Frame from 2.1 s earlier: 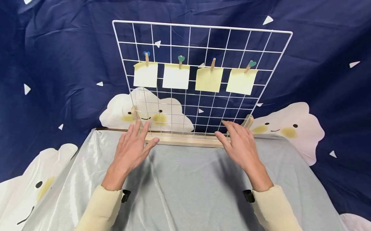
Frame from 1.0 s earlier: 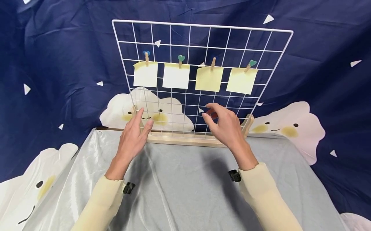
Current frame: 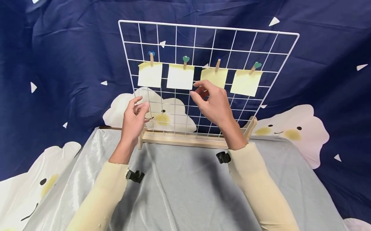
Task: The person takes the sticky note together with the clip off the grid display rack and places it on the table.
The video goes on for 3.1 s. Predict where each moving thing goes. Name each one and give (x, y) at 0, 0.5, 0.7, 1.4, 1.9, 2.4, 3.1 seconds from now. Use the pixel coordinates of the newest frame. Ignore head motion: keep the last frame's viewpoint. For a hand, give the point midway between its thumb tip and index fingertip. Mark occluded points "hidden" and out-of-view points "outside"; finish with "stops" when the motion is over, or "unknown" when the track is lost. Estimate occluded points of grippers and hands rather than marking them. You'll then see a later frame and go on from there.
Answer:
left hand: (149, 100) (149, 95) (149, 94) (149, 90) (148, 87) (146, 85) (147, 82)
right hand: (197, 89) (189, 77) (187, 74) (175, 66) (166, 59) (156, 56) (154, 53)

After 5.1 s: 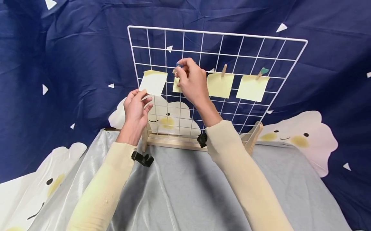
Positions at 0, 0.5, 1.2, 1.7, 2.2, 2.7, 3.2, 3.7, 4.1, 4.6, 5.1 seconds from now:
pale yellow sticky note: (154, 83) (152, 84) (149, 87) (148, 91) (147, 101) (144, 109) (142, 117) (138, 128) (135, 136) (133, 144) (133, 150)
wooden clip with blue heart: (177, 69) (196, 75) (208, 81) (212, 87) (225, 94) (233, 104) (239, 115) (248, 127) (250, 134) (254, 143) (258, 151)
left hand: (149, 90) (148, 93) (145, 97) (144, 102) (142, 110) (140, 119) (138, 126) (134, 137) (132, 143) (130, 152) (128, 157)
right hand: (182, 66) (201, 73) (213, 81) (218, 86) (230, 93) (241, 104) (246, 113) (254, 126) (257, 133) (261, 141) (265, 149)

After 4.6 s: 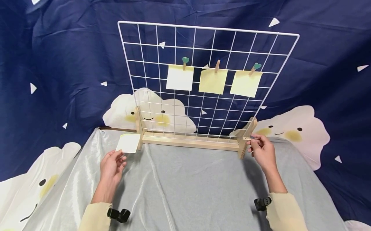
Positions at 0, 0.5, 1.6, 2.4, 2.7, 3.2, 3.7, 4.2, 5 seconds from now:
pale yellow sticky note: (128, 143) (128, 149) (124, 159) (123, 161) (123, 161) (124, 162) (124, 162) (127, 163) (127, 163)
wooden clip with blue heart: (249, 139) (252, 146) (253, 160) stops
left hand: (124, 150) (123, 156) (120, 164) (118, 166) (118, 166) (117, 167) (116, 166) (117, 161) (130, 142)
right hand: (255, 137) (259, 145) (259, 158) (260, 161) (261, 161) (262, 155) (259, 146) (256, 136) (246, 123)

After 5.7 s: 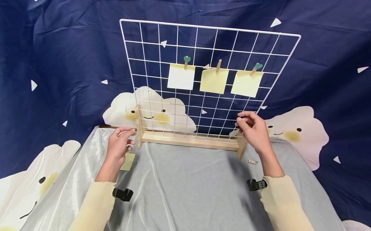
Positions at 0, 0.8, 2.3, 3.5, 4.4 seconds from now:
left hand: (138, 130) (151, 117) (170, 99) (174, 90) (175, 84)
right hand: (242, 117) (236, 103) (219, 81) (202, 62) (190, 58)

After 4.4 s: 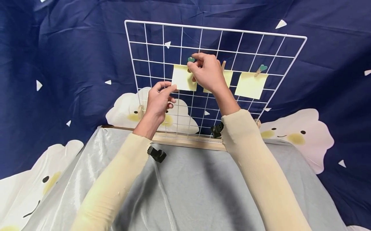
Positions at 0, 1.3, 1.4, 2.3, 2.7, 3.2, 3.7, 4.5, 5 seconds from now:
pale yellow sticky note: (184, 78) (183, 77) (184, 77) (181, 81) (180, 83) (175, 88) (170, 96) (165, 109) (163, 114)
wooden clip with green heart: (191, 62) (190, 63) (189, 63) (197, 63) (201, 64) (213, 75) (226, 83) (238, 99) (243, 108)
left hand: (179, 85) (180, 84) (180, 85) (176, 87) (175, 89) (169, 95) (164, 101) (159, 113) (158, 119)
right hand: (194, 59) (194, 60) (194, 59) (202, 58) (207, 61) (220, 71) (232, 80) (245, 95) (251, 106)

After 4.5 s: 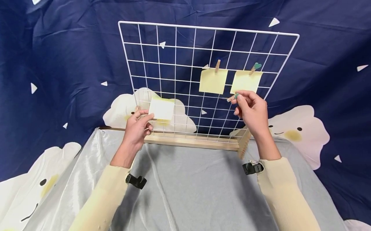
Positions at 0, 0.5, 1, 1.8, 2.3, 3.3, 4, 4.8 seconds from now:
pale yellow sticky note: (162, 109) (160, 114) (157, 122) (153, 133) (151, 140) (150, 153) (148, 158) (147, 160)
wooden clip with green heart: (234, 98) (239, 107) (242, 116) (249, 132) (250, 138) (250, 147) (246, 157) (246, 162)
left hand: (156, 113) (154, 120) (152, 126) (149, 138) (146, 145) (146, 156) (144, 160) (143, 164)
right hand: (240, 94) (246, 104) (249, 115) (256, 131) (256, 137) (257, 147) (253, 157) (253, 161)

